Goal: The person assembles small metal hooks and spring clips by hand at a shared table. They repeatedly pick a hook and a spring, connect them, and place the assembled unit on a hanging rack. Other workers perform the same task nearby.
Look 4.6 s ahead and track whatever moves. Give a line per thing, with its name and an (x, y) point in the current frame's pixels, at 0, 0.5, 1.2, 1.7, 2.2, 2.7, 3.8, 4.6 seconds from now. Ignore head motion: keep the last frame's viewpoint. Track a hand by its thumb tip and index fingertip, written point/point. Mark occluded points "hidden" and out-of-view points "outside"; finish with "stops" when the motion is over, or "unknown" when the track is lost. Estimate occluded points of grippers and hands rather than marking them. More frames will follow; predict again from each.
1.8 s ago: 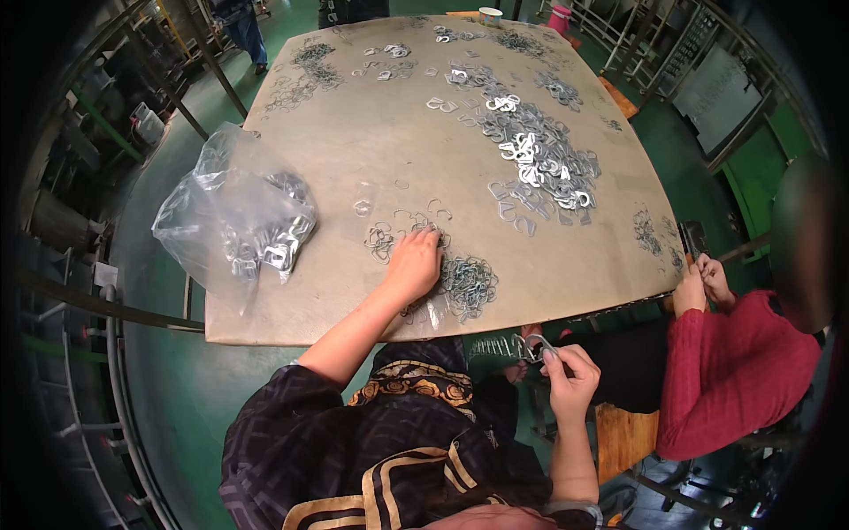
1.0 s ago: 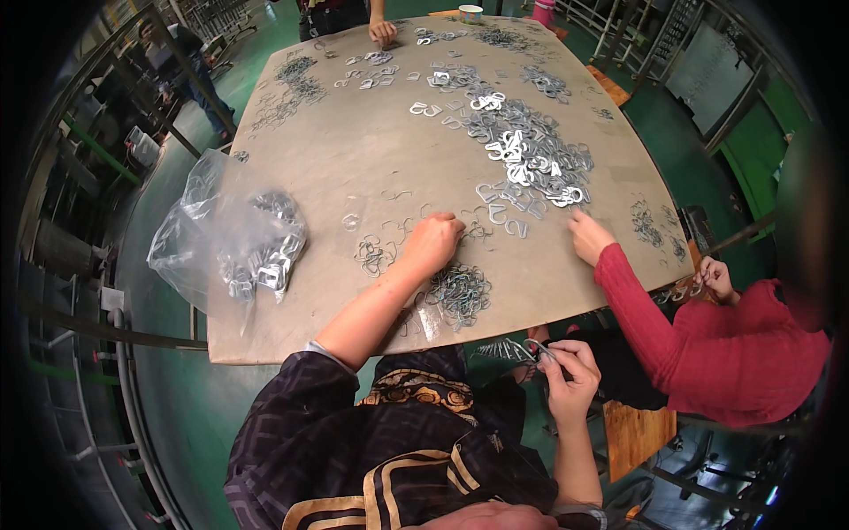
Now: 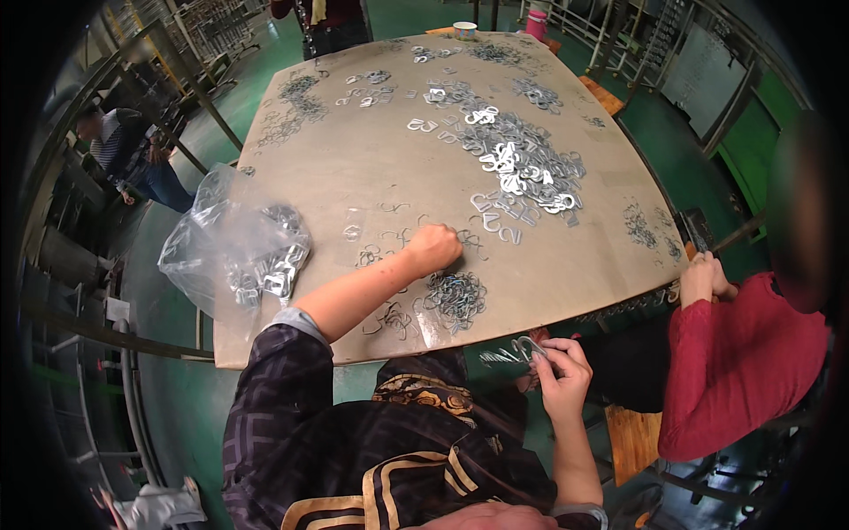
flat silver metal hook: (509, 235) (509, 235) (509, 235) (509, 235) (519, 283) (527, 337) (558, 353) (538, 344)
small wire spring clip: hidden (461, 241) (531, 346) hidden hidden hidden hidden hidden
small wire spring clip: hidden hidden hidden hidden hidden hidden (367, 274) (471, 320)
left hand: (445, 250)/(442, 248) (452, 244)/(452, 243) (523, 353)/(523, 345) (519, 365)/(521, 359) (515, 360)/(515, 352) (518, 366)/(518, 356) (368, 278)/(369, 276) (463, 322)/(460, 316)
right hand: (538, 356)/(538, 351) (532, 354)/(538, 349) (530, 356)/(535, 350) (523, 260)/(529, 244) (525, 283)/(530, 277) (531, 352)/(538, 336) (563, 364)/(571, 352) (543, 359)/(557, 337)

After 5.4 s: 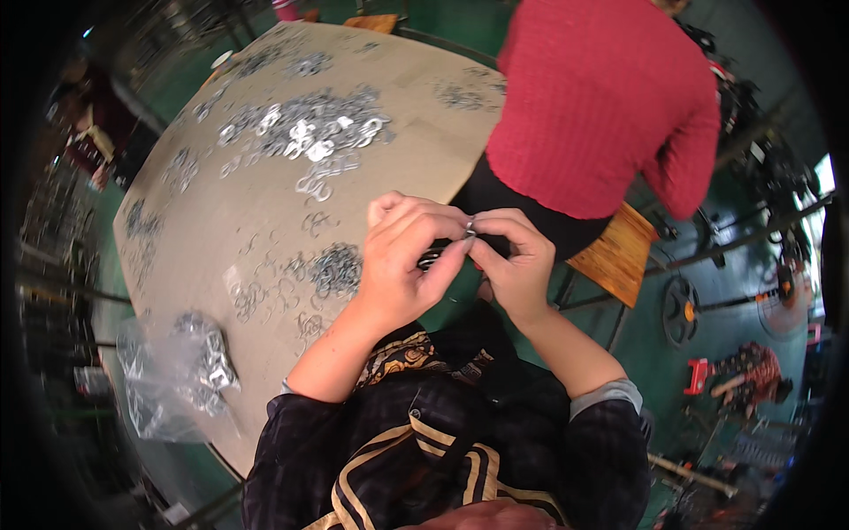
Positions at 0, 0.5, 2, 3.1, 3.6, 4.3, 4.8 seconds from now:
long chain of metal hooks and spring clips: (438, 254) (503, 234) outside outside outside outside outside
flat silver metal hook: (470, 228) (621, 211) hidden hidden hidden hidden hidden
small wire spring clip: (470, 227) (632, 205) hidden hidden hidden hidden hidden
left hand: (463, 244)/(457, 239) (507, 222)/(517, 197) (441, 248)/(442, 245) (438, 247)/(438, 246) stops
right hand: (465, 243)/(471, 227) (621, 228)/(636, 231) unknown

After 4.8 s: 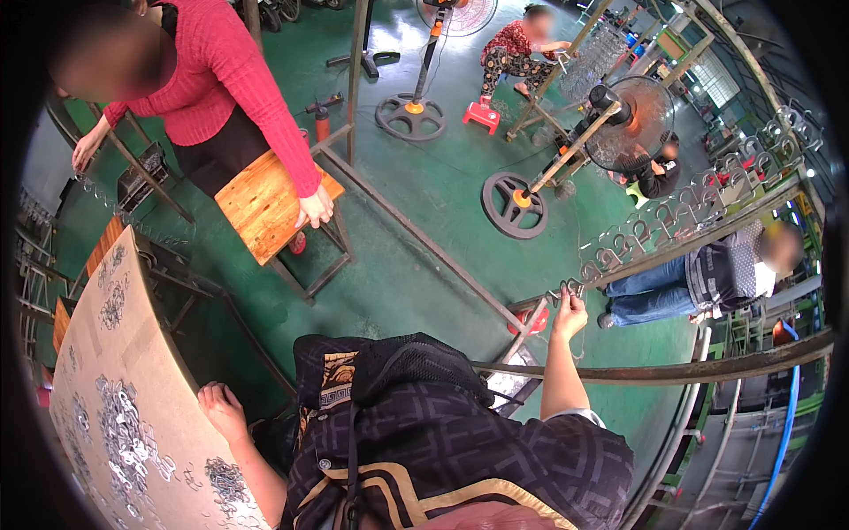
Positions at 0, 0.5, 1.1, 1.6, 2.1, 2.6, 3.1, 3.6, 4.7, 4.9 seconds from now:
short chain of metal hooks and spring clips: hidden hidden hidden (541, 272) (502, 260) (300, 295) (234, 370) (217, 410) (219, 421) (221, 424)
flat silver metal hook: hidden hidden hidden hidden hidden hidden (169, 468) (169, 468) (200, 429) (205, 437)
left hand: (223, 389)/(221, 388) (222, 389)/(220, 387) (221, 389)/(220, 389) (223, 389)/(222, 388) (224, 388)/(223, 387) (248, 402)/(239, 399) (239, 387)/(227, 386) (235, 405)/(229, 405) (226, 418)/(221, 422) (231, 420)/(227, 425)
right hand: (564, 290)/(565, 295) (559, 295)/(565, 297) (548, 268)/(550, 275) (547, 259)/(546, 261) (502, 257)/(501, 257) (299, 283)/(297, 282) (247, 374)/(240, 373) (175, 377)/(166, 373) (206, 416)/(197, 415) (210, 420)/(200, 421)

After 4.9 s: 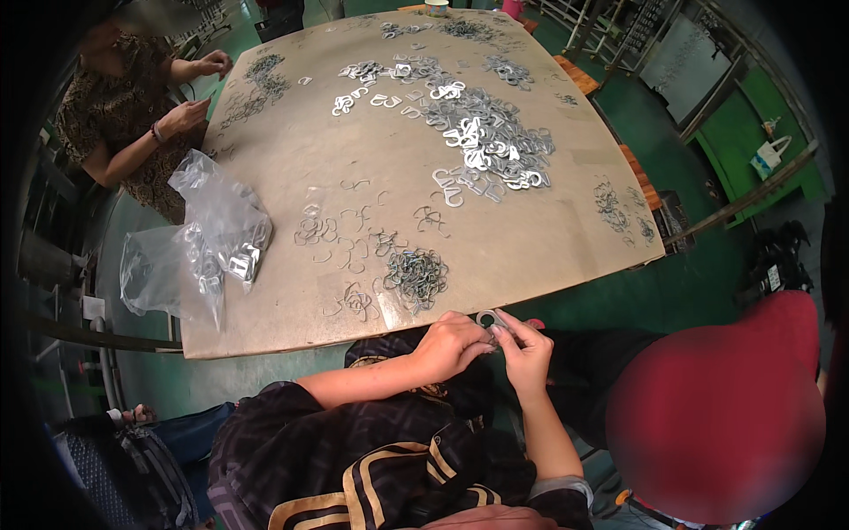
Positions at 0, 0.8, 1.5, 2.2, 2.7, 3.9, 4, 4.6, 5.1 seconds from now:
short chain of metal hooks and spring clips: (488, 338) (499, 337) (489, 334) (493, 340) (473, 343) (481, 365) (481, 368) (480, 353) (486, 355)
flat silver metal hook: hidden hidden hidden hidden hidden (514, 247) (515, 248) (505, 314) (499, 335)
left hand: (487, 351)/(485, 345) (365, 235)/(366, 228) (356, 226)/(354, 227) (484, 342)/(482, 333) (484, 353)/(479, 346) (492, 376)/(488, 369) (492, 378)/(488, 373) (491, 360)/(488, 353) (490, 364)/(483, 357)
right hand: (498, 328)/(501, 312) (517, 339)/(516, 328) (504, 339)/(505, 320) (493, 345)/(508, 315) (532, 243)/(541, 227) (511, 261)/(522, 239) (511, 261)/(521, 238) (518, 313)/(505, 320) (502, 344)/(500, 336)

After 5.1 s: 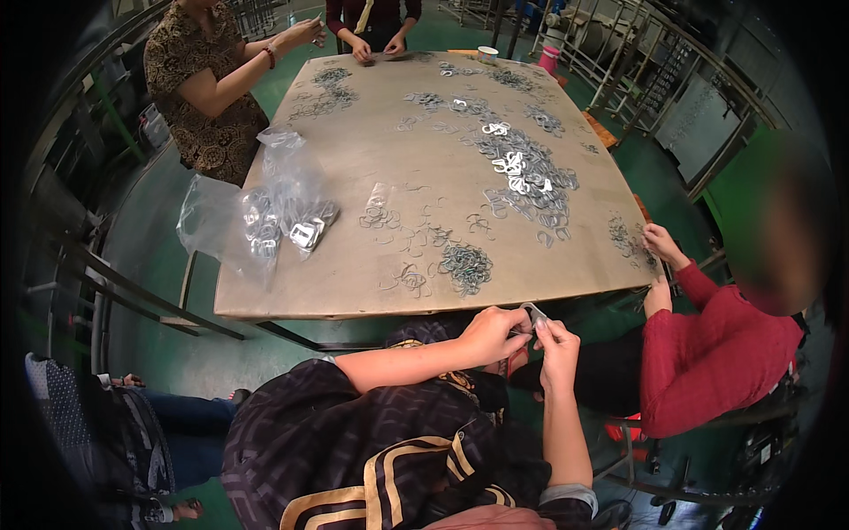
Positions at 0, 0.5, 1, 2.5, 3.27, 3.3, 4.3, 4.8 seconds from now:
short chain of metal hooks and spring clips: (523, 331) (535, 339) (546, 327) (530, 322) (526, 318) (529, 317) (549, 308) (555, 321)
flat silver metal hook: (533, 315) (543, 320) (558, 323) (532, 322) hidden hidden hidden hidden
flat silver metal hook: hidden hidden hidden hidden (553, 252) (549, 256) (555, 308) (565, 319)
left hand: (527, 337)/(521, 330) (534, 342)/(533, 335) (440, 238)/(441, 238) (529, 315)/(527, 311) (533, 326)/(534, 319) (534, 324)/(534, 317) (521, 213)/(511, 201) (536, 180)/(525, 158)
right hand: (536, 323)/(533, 317) (547, 328)/(541, 331) (563, 328)/(559, 326) (530, 331)/(530, 324) (553, 255)/(559, 253) (551, 259)/(557, 257) (563, 311)/(566, 310) (572, 324)/(576, 323)

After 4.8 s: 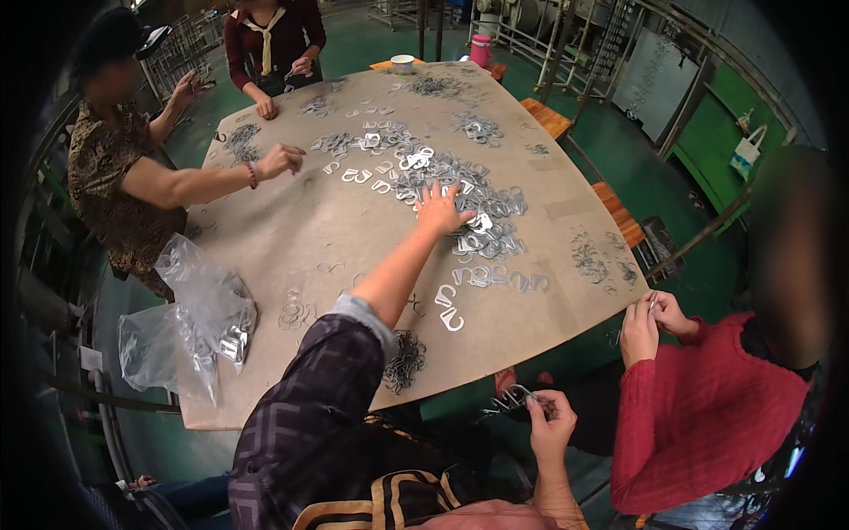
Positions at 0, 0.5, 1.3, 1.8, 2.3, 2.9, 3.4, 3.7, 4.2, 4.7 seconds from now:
short chain of metal hooks and spring clips: (509, 399) (513, 399) (489, 409) (482, 415) (491, 409) (482, 407) (473, 426) (474, 398) (485, 391) (484, 391)
flat silver metal hook: (521, 395) (524, 399) (499, 407) (491, 402) (499, 402) hidden hidden hidden hidden hidden
flat silver metal hook: hidden hidden hidden hidden hidden hidden (484, 285) (501, 339) (495, 380) (496, 389)
small wire spring clip: hidden hidden (382, 275) (456, 363) (493, 389) hidden hidden hidden hidden hidden
left hand: (473, 217)/(456, 191) (422, 249)/(423, 239) (366, 278)/(368, 277) (449, 355)/(451, 353) (488, 378)/(489, 374) (491, 412)/(489, 408) (484, 419)/(481, 416) (485, 403)/(483, 398) (492, 403)/(489, 396) (457, 319)/(456, 306)
right hand: (530, 399)/(535, 397) (530, 404)/(534, 402) (508, 412)/(512, 408) (498, 414)/(512, 395) (501, 411)/(518, 391) (515, 371)/(523, 359) (482, 292)/(490, 275) (508, 344)/(508, 337) (502, 390)/(503, 382) (503, 395)/(506, 388)

